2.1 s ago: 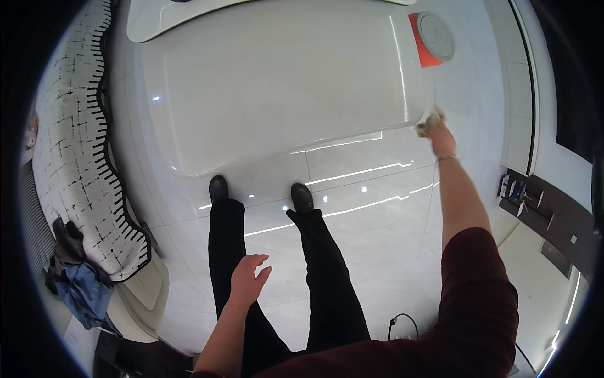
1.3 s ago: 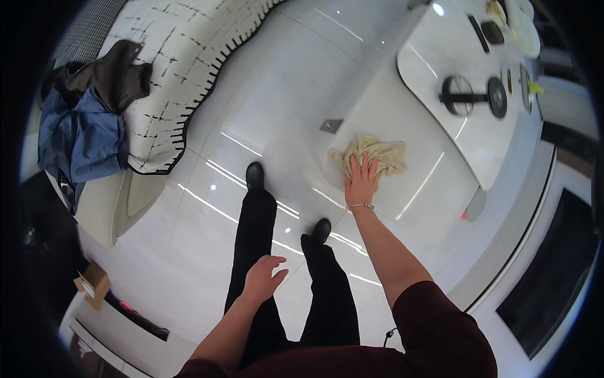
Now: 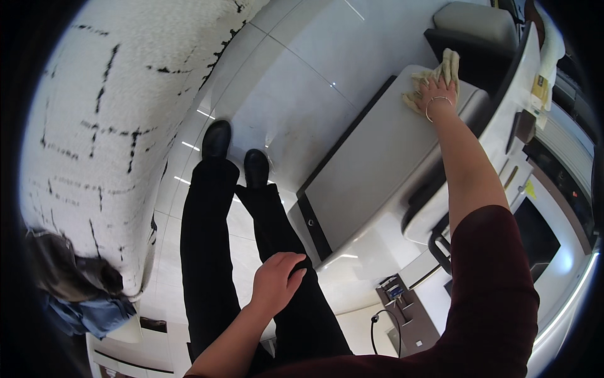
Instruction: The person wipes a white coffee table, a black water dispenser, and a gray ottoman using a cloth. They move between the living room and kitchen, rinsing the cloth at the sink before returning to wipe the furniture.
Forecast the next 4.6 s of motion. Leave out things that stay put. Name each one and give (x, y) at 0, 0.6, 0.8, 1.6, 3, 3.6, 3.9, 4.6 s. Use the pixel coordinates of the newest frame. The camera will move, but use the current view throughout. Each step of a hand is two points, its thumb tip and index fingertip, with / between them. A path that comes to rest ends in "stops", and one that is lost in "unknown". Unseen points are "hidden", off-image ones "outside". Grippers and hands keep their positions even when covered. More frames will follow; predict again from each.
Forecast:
beige cleaning cloth: (434, 83) (323, 185) (405, 94) (402, 125) (375, 252) outside outside hidden
left hand: (302, 272)/(302, 259) (277, 251)/(274, 238) (273, 252)/(270, 239) (271, 246)/(269, 233) (229, 335)/(219, 318) outside outside outside/(109, 377)
right hand: (419, 102)/(422, 84) (336, 190)/(333, 175) (401, 109)/(406, 94) (397, 147)/(398, 132) (375, 245)/(372, 222) outside outside unknown

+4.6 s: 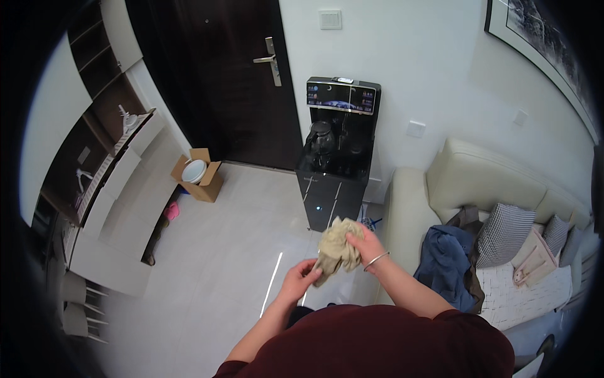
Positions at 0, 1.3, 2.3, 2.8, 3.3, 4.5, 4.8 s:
beige cleaning cloth: (338, 247) (427, 157) (411, 112) (412, 118) (405, 96) (325, 88) (366, 92)
white and black remote controls with plastic sleeve: (344, 80) (349, 86) (347, 73) (352, 87) (348, 79) (271, 92) (280, 88)
left hand: (320, 271)/(321, 263) (340, 92)/(349, 85) (352, 76)/(352, 77) (348, 96)/(349, 89) (347, 86)/(346, 79) (277, 95)/(274, 97) (285, 91)/(283, 92)
right hand: (347, 233)/(343, 224) (440, 149)/(440, 148) (421, 101)/(422, 100) (423, 107)/(426, 107) (412, 84)/(416, 83) (345, 91)/(329, 87) (387, 97)/(371, 93)

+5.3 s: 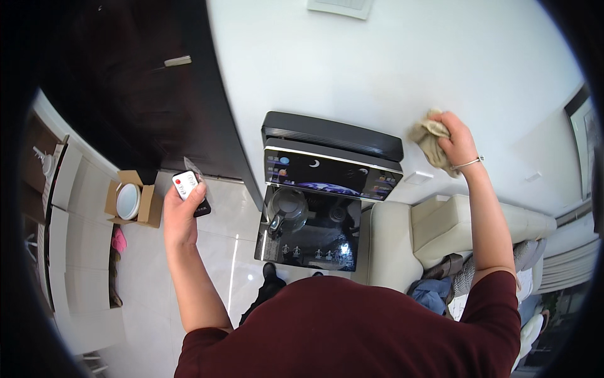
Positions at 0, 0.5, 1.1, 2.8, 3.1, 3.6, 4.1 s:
beige cleaning cloth: (431, 141) (283, 125) (269, 148) (385, 159) (425, 204) (412, 230) (417, 242)
white and black remote controls with plastic sleeve: (190, 189) (173, 214) (271, 194) (263, 194) (241, 179) (360, 122) (357, 133)
left hand: (203, 184)/(199, 179) (187, 209)/(184, 205) (284, 195)/(281, 180) (277, 200)/(273, 171) (256, 184)/(250, 159) (355, 138)/(353, 120) (345, 141)/(353, 122)
right hand: (441, 136)/(432, 119) (307, 126)/(279, 123) (290, 151)/(268, 149) (399, 174)/(388, 159) (431, 194)/(428, 184) (422, 225)/(421, 212) (427, 238)/(426, 226)

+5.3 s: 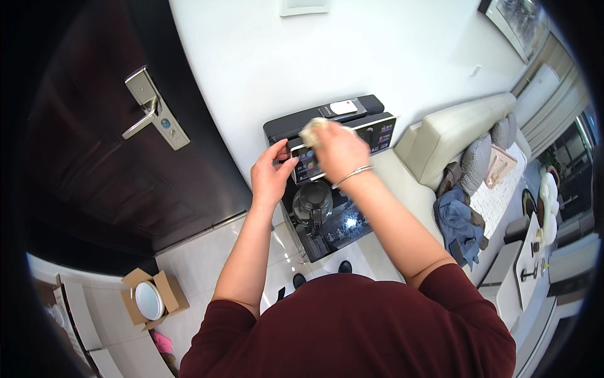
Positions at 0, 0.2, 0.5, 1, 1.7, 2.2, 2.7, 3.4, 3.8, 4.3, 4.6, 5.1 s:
beige cleaning cloth: (316, 132) (303, 152) (338, 140) (382, 125) (312, 160) (383, 141) (294, 167) (327, 247) (280, 183) (281, 157) (287, 187) (277, 165)
left hand: (293, 160)/(285, 141) (289, 161)/(286, 145) (288, 161)/(281, 139) (285, 155)/(279, 138) (282, 144)/(281, 138) (281, 151)/(277, 138) (284, 137)/(284, 133) (252, 178)/(251, 169) (244, 204)/(243, 192) (235, 222)/(237, 211) (232, 225)/(234, 216) (238, 224)/(240, 216)
right hand: (322, 144)/(319, 130) (296, 170)/(289, 148) (337, 156)/(334, 138) (364, 133)/(385, 120) (312, 180)/(309, 164) (379, 143)/(391, 129) (290, 188)/(287, 178) (332, 246)/(334, 231) (284, 178)/(295, 169) (269, 165)/(288, 152) (279, 190)/(293, 181) (268, 174)/(286, 158)

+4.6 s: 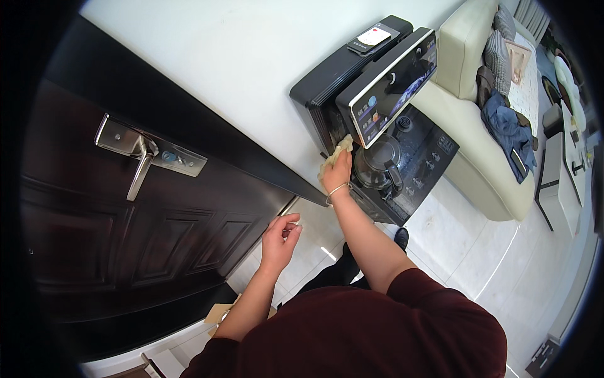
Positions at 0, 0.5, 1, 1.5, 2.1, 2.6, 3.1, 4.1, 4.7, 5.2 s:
beige cleaning cloth: (337, 156) (320, 137) (375, 234) (443, 188) (382, 163) (392, 167) (391, 169) (433, 159) (386, 149) (414, 170)
glass kettle with black lid and handle: (377, 161) (377, 161) (377, 161) (380, 158) (382, 163) (387, 164) stops
left hand: (298, 228)/(297, 217) (305, 225)/(304, 214) (362, 194)/(358, 184) (400, 173)/(396, 180) (390, 182)/(378, 180) (392, 187)/(378, 182) (391, 185)/(377, 182) (380, 191)/(384, 189) (384, 206)/(385, 195) (382, 208)/(385, 195)
right hand: (328, 163)/(339, 147) (314, 153)/(327, 125) (381, 230)/(374, 208) (449, 185)/(447, 167) (391, 176)/(378, 165) (397, 185)/(387, 173) (406, 182)/(396, 170) (439, 149)/(432, 134) (407, 156)/(395, 149) (414, 161)/(406, 152)

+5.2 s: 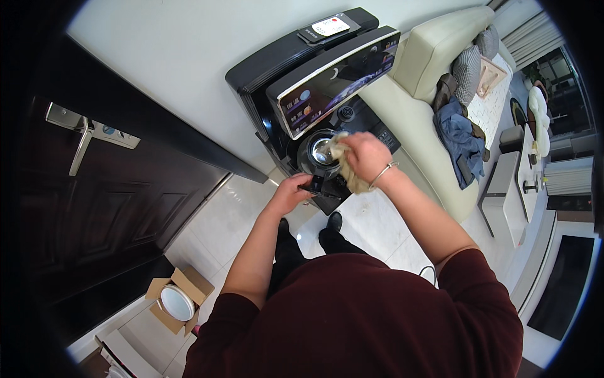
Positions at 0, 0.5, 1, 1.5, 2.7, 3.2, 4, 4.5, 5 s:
beige cleaning cloth: (347, 163) (318, 148) (318, 143) (372, 158) (341, 166) (373, 152) (373, 200) (368, 204) (378, 178)
glass kettle with black lid and handle: (322, 153) (321, 157) (320, 156) (321, 154) (317, 153) (364, 178) (406, 162) (385, 145) (384, 142)
left hand: (312, 195)/(316, 182) (311, 184)/(318, 183) (309, 187)/(318, 183) (310, 194)/(312, 182) (308, 172)/(311, 179) (330, 177)/(328, 191) (372, 166)/(373, 180) (373, 172)/(362, 171) (375, 155)/(374, 162)
right hand: (349, 154)/(342, 143) (329, 151)/(313, 149) (334, 147)/(314, 146) (373, 146)/(367, 134) (329, 184)/(335, 165) (369, 137)/(355, 129) (386, 177)/(372, 162) (378, 190)/(369, 177) (378, 191)/(381, 168)

